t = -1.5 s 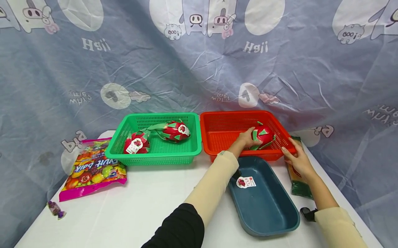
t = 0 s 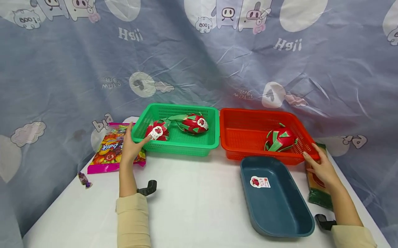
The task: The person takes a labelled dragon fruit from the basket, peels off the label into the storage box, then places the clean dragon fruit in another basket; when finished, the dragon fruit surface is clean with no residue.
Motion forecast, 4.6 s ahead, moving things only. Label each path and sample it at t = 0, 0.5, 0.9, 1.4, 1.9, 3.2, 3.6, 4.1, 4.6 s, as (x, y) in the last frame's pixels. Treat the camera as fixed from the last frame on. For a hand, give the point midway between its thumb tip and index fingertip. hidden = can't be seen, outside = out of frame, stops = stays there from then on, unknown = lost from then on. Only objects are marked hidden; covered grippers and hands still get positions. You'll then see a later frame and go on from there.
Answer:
red dragon fruit: (193, 124) (193, 124) (193, 124) (193, 124) (191, 124) (207, 130) (213, 180) (203, 189) (203, 190)
white and red fruit label sticker: (203, 123) (203, 123) (203, 123) hidden hidden (219, 130) (227, 183) (217, 191) (217, 191)

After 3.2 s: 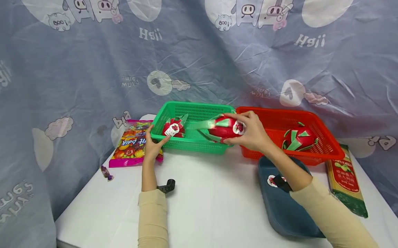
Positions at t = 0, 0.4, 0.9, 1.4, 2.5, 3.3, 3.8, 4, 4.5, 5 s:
red dragon fruit: (225, 128) (232, 177) (221, 186) (221, 187) (215, 182) stops
white and red fruit label sticker: (239, 128) (247, 181) (235, 188) (234, 188) (224, 179) (222, 180) (224, 184) (225, 184) (224, 182) (222, 181)
left hand: (165, 130) (164, 130) (165, 130) (152, 127) (220, 182) stops
right hand: (229, 128) (234, 178) (226, 186) (226, 188) (232, 182) (236, 176) (238, 177) (238, 177) (241, 178) (237, 177)

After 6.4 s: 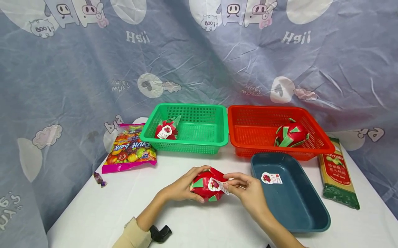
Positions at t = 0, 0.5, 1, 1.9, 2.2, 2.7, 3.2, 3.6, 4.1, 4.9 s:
red dragon fruit: (208, 185) (209, 186) (205, 178) stops
white and red fruit label sticker: (218, 186) (218, 193) (266, 175) (270, 188) (270, 188) (275, 186) (270, 188) stops
left hand: (211, 185) (211, 184) (207, 178) stops
right hand: (228, 182) (230, 185) (279, 170) (276, 187) (280, 188) (280, 188) (277, 189) (276, 186) (276, 188) (325, 139)

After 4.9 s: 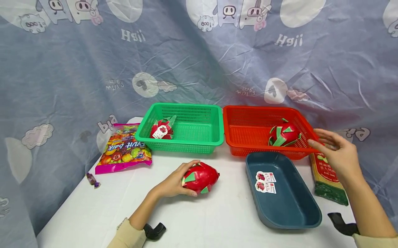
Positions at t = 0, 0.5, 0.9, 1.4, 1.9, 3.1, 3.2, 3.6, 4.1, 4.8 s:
red dragon fruit: (200, 178) (200, 178) (199, 177) (196, 180) (235, 132) (253, 130) (252, 130) (257, 131) (262, 132) (258, 132)
left hand: (203, 178) (202, 178) (202, 177) (198, 179) (235, 134) (257, 128) (257, 127) (260, 128) (263, 128) (222, 113)

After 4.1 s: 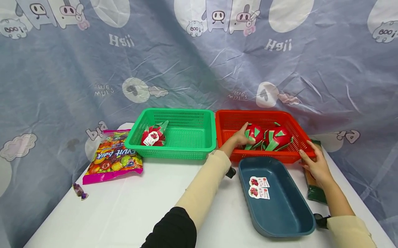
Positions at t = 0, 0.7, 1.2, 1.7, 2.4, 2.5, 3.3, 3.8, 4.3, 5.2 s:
left hand: (256, 132) (213, 118) (138, 134) (141, 139) stops
right hand: (309, 146) (308, 146) (307, 146) (300, 128) (179, 99) (174, 104) (156, 128) stops

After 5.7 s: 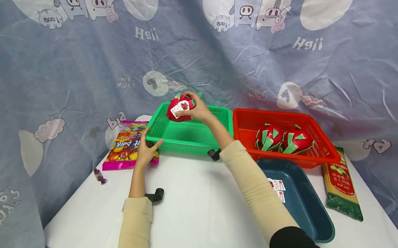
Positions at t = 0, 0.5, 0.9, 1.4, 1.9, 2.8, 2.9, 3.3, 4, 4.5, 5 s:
red dragon fruit: (181, 109) (216, 176) (220, 205) (218, 204) (216, 201) (215, 192) (215, 192) (215, 193) (214, 189) (216, 178) (221, 179)
left hand: (159, 134) (160, 134) (160, 134) (160, 133) (160, 133) (159, 127) (174, 132) (216, 180) (219, 189) (219, 178) (225, 181)
right hand: (185, 104) (217, 170) (220, 202) (221, 198) (219, 194) (227, 191) (228, 190) (227, 192) (232, 190) (237, 177) (242, 176)

